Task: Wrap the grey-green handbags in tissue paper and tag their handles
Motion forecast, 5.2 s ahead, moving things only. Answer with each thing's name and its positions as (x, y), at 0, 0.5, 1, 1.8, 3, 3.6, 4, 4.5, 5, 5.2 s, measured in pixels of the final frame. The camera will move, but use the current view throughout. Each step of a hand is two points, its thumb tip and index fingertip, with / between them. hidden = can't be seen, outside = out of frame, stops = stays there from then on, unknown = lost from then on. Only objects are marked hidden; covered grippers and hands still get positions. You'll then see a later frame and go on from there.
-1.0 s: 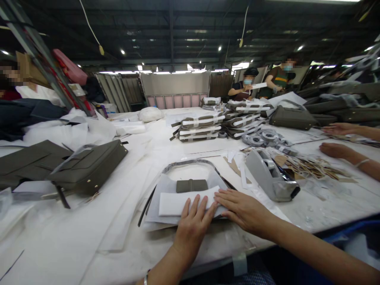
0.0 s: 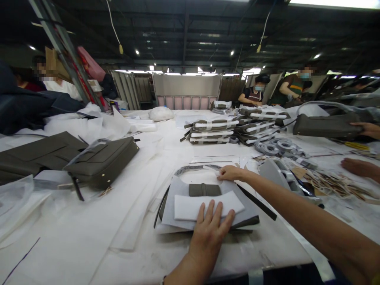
white paper band strip: (219, 176) (219, 170) (223, 165) (237, 204) (239, 208) (237, 210) (240, 213) stops
left hand: (228, 224)/(234, 212) (228, 225)/(235, 212) (228, 225)/(235, 212) (222, 223)/(233, 209) (237, 227)/(240, 211) (236, 227)/(239, 210) (239, 228)/(241, 210) (240, 230)/(242, 211) (239, 229)/(245, 214) (239, 230)/(245, 214)
right hand: (217, 181)/(222, 181) (216, 172)/(219, 172) (221, 157)/(220, 158) (256, 228)/(241, 220) (266, 246)/(256, 230) (259, 246)/(250, 242) (268, 260)/(257, 257) (274, 269)/(259, 268) (274, 270)/(260, 267) (267, 273)/(255, 251)

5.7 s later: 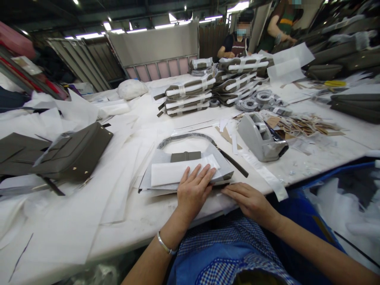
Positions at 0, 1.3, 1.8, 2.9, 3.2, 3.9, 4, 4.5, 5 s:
right hand: (235, 195)/(221, 190) (236, 205)/(221, 204) (238, 212)/(222, 209) (238, 212)/(223, 209) (238, 212)/(223, 209) (230, 184)/(219, 178) (226, 183)/(216, 180) (226, 187)/(218, 188) (232, 194)/(222, 192)

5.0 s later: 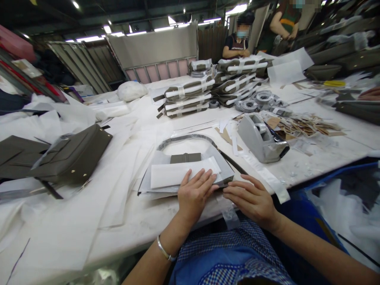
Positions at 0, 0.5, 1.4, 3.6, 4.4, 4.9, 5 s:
left hand: (216, 186)/(218, 175) (212, 186)/(219, 177) (212, 188)/(218, 178) (207, 185)/(215, 176) (209, 185)/(216, 177) stops
right hand: (233, 196)/(223, 194) (237, 213)/(221, 210) (234, 197)/(219, 200) (277, 120)/(278, 124) (283, 164)/(281, 163) (217, 170)/(218, 172) (214, 168)/(213, 170)

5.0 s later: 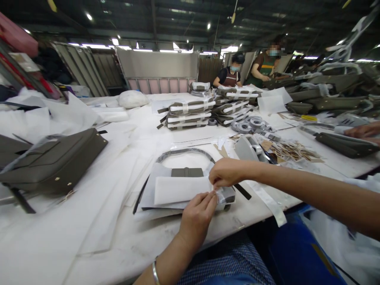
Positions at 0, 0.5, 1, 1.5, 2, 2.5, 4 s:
grey-green handbag bundle with tissue and foam: (185, 189) (185, 189) (188, 189) (188, 190) (194, 180) (193, 176) (188, 168)
white paper band strip: (217, 190) (217, 190) (217, 188) (215, 187) (221, 173) (218, 171) (206, 153)
left hand: (213, 205)/(218, 196) (215, 204)/(218, 198) (213, 206)/(221, 196) (214, 206)/(221, 197) (191, 206)/(201, 186) (180, 197)/(191, 183) (173, 194)/(178, 180)
right hand: (217, 186)/(216, 188) (211, 185)/(211, 183) (209, 181)/(200, 170) (206, 175)/(202, 171) (228, 186)/(217, 176) (215, 200)/(217, 198) (256, 179)/(253, 181)

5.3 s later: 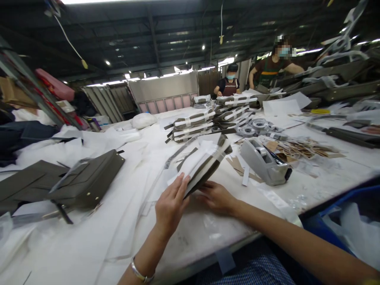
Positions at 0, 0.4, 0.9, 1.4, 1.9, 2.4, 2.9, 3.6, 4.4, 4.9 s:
grey-green handbag bundle with tissue and foam: (197, 165) (216, 192) (210, 194) (210, 193) (213, 191) stops
white paper band strip: (214, 150) (243, 183) (240, 183) (238, 183) (235, 183) (240, 183) stops
white paper band strip: (215, 234) (221, 253) (184, 176) (183, 176) (191, 199) (198, 205) (198, 202) (199, 203) (203, 206) (202, 204)
left hand: (185, 191)/(188, 176) (210, 216)/(221, 207) (216, 222)/(224, 212) (215, 220)/(221, 212) (209, 221)/(212, 208) (203, 221)/(199, 209) (202, 223)/(206, 206) (202, 222)/(206, 206) (211, 226)/(210, 207) (209, 224)/(210, 207)
right hand: (199, 198)/(193, 191) (208, 186)/(204, 187) (183, 180)/(188, 178) (178, 167)/(182, 168) (194, 195)/(187, 199) (211, 211)/(200, 214) (201, 191)/(196, 186) (220, 227)/(209, 218) (221, 225)/(216, 226) (233, 247)/(218, 243)

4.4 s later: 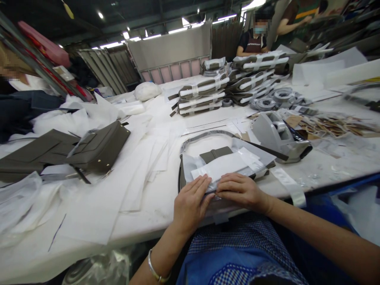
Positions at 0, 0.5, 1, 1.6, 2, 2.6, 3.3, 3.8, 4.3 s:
left hand: (211, 195)/(212, 179) (209, 193)/(212, 179) (208, 192)/(212, 179) (206, 191)/(212, 180) (203, 192)/(206, 187) (202, 193)/(207, 180) stops
right hand: (222, 195)/(217, 195) (231, 213)/(217, 209) (227, 220)/(214, 220) (225, 199)/(214, 201) (206, 174)/(207, 176) (207, 171)/(205, 171) (287, 127)/(285, 132) (315, 122)/(306, 129) (311, 165)/(305, 167)

